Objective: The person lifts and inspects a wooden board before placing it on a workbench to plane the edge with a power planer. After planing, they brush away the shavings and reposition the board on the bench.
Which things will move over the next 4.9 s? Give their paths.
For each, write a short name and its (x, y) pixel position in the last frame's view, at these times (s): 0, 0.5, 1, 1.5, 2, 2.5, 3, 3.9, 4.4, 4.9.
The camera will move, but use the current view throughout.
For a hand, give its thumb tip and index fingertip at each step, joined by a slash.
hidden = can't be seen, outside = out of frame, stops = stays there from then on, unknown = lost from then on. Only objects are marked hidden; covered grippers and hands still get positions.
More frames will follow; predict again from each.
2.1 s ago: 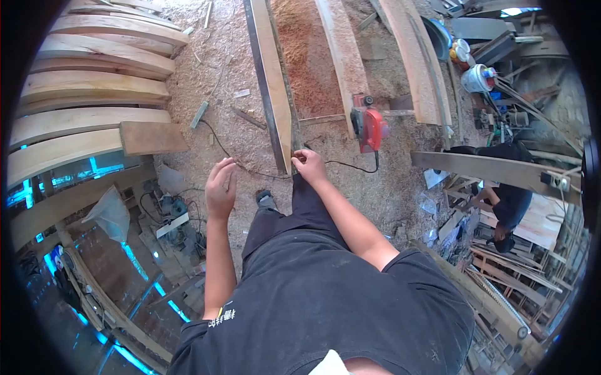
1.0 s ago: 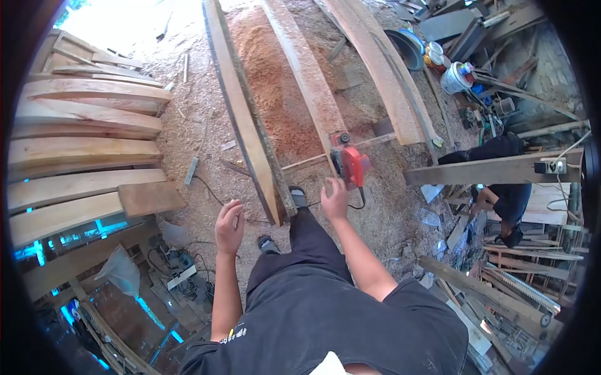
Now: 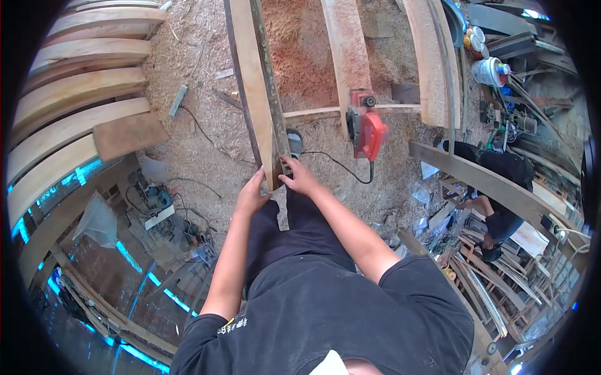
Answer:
long pale wooden board with tapered end: (254, 75) (258, 100) (251, 62) (228, 37) outside hidden hidden hidden hidden hidden
left hand: (270, 196)/(263, 166) (267, 188)/(263, 165) (267, 191)/(263, 168) (261, 236)/(250, 213) outside unknown
right hand: (280, 177)/(281, 156) (286, 184)/(282, 157) (286, 189)/(284, 164) (285, 229)/(284, 208) (226, 352)/(246, 342) unknown

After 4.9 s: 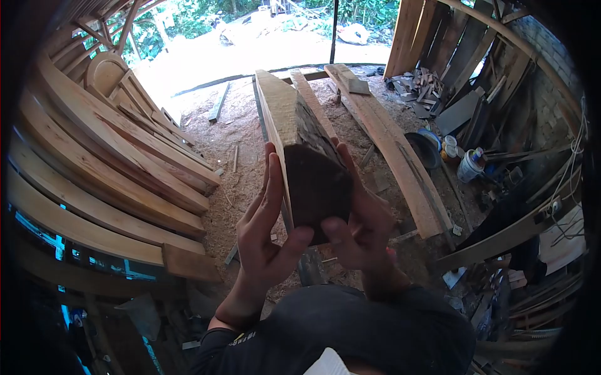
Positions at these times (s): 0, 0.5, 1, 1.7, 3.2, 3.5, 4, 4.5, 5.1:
long pale wooden board with tapered end: (289, 127) (287, 129) (289, 123) (303, 124) (310, 120) (304, 129) (297, 150) (295, 187) (299, 222)
left hand: (309, 227)/(276, 162) (313, 231)/(279, 169) (316, 224)/(283, 166) (328, 226)/(296, 162) (342, 218)/(307, 148) (331, 228)/(301, 162) (329, 262)/(304, 215) (317, 297)/(300, 270) (313, 309)/(310, 294)
right hand: (317, 222)/(341, 147) (324, 225)/(345, 150) (328, 223)/(350, 148) (340, 220)/(357, 153) (358, 209)/(368, 145) (346, 225)/(363, 157) (333, 265)/(353, 207) (326, 300)/(335, 266) (328, 307)/(324, 290)

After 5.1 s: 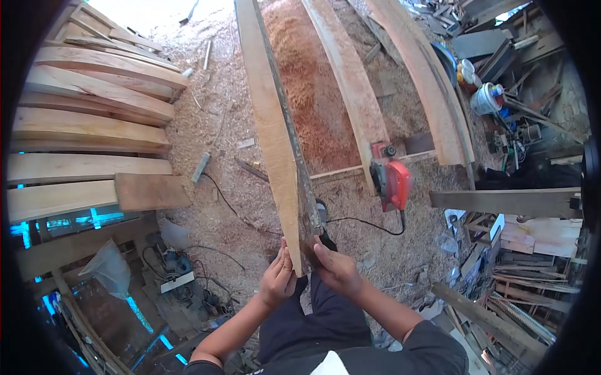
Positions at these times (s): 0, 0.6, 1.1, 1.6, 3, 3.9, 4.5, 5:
long pale wooden board with tapered end: (272, 117) (283, 152) (282, 150) (303, 126) stops
red electric planer: (390, 177) (390, 177) (390, 177) (390, 175) outside (336, 333) (323, 292) (319, 292)
black power cord: (362, 221) (362, 221) (362, 221) (362, 221) (345, 297) (263, 302) (250, 304) (248, 297)
left hand: (293, 268)/(289, 246) (298, 248)/(294, 232) (291, 247)/(291, 230) (279, 234)/(281, 220) outside (216, 351)/(213, 353) (195, 330)/(186, 337) (192, 317)/(180, 322)
right hand: (317, 267)/(313, 244) (315, 248)/(306, 232) (346, 223)/(351, 205) (395, 173)/(397, 174) outside (352, 352)/(338, 349) (331, 295)/(322, 301) (325, 294)/(318, 304)

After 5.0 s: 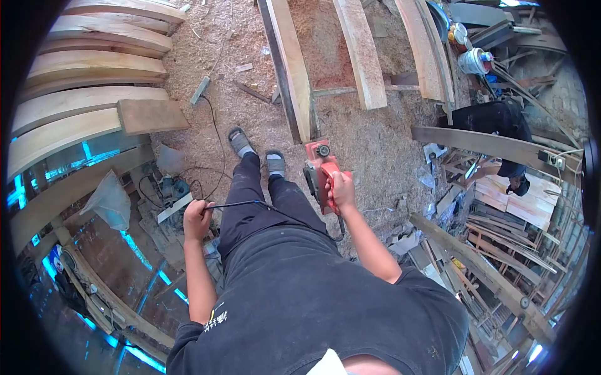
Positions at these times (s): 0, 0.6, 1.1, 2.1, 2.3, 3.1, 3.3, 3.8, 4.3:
red electric planer: (325, 178) (319, 166) (312, 137) (294, 62) (291, 54) (279, 5) outside outside outside
black power cord: (252, 202) (251, 194) (240, 173) (215, 94) (214, 75) (215, 12) outside outside outside
left hand: (214, 204)/(202, 213) (216, 194)/(201, 202) (203, 159)/(186, 167) (172, 89)/(155, 96) unknown
right hand: (335, 171)/(328, 182) (329, 162)/(323, 174) (323, 135)/(317, 148) (307, 57)/(302, 71) (305, 48)/(300, 62) (291, 2)/(287, 12) outside outside outside

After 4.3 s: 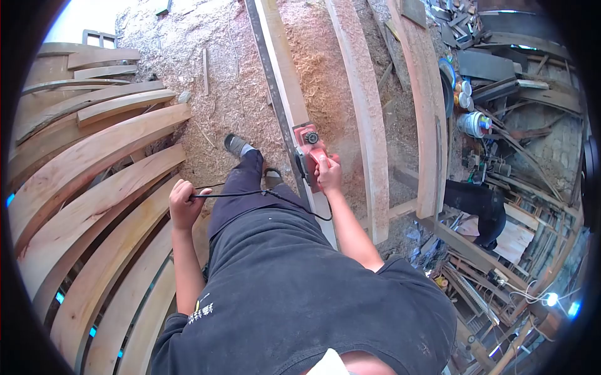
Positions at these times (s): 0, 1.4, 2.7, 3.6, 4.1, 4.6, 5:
red electric planer: (312, 157) (280, 37) outside outside outside outside outside
black power cord: (255, 192) (210, 38) outside outside outside outside outside
left hand: (212, 190)/(190, 199) (172, 37)/(153, 43) outside outside outside outside outside
right hand: (322, 155)/(316, 166) (293, 33)/(287, 45) outside outside outside outside outside

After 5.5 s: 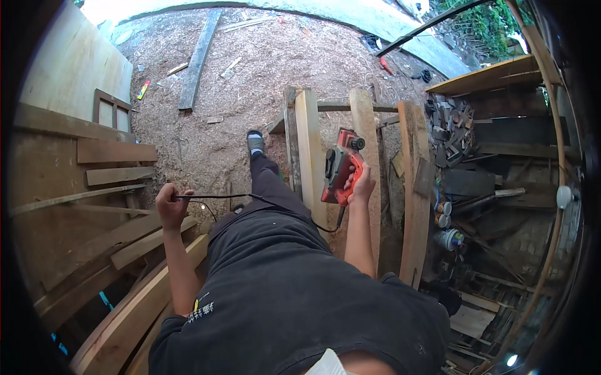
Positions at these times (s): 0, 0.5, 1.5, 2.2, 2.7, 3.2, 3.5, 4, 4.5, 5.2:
red electric planer: (343, 167) (355, 254) (351, 353) outside outside outside outside outside outside outside
black power cord: (246, 195) (263, 280) (303, 374) outside outside outside outside outside outside outside
left hand: (191, 188)/(175, 199) (214, 279)/(194, 285) outside outside outside outside outside outside outside outside
right hand: (365, 162)/(352, 166) (377, 251)/(363, 252) (363, 353)/(354, 352) outside outside outside outside outside outside outside

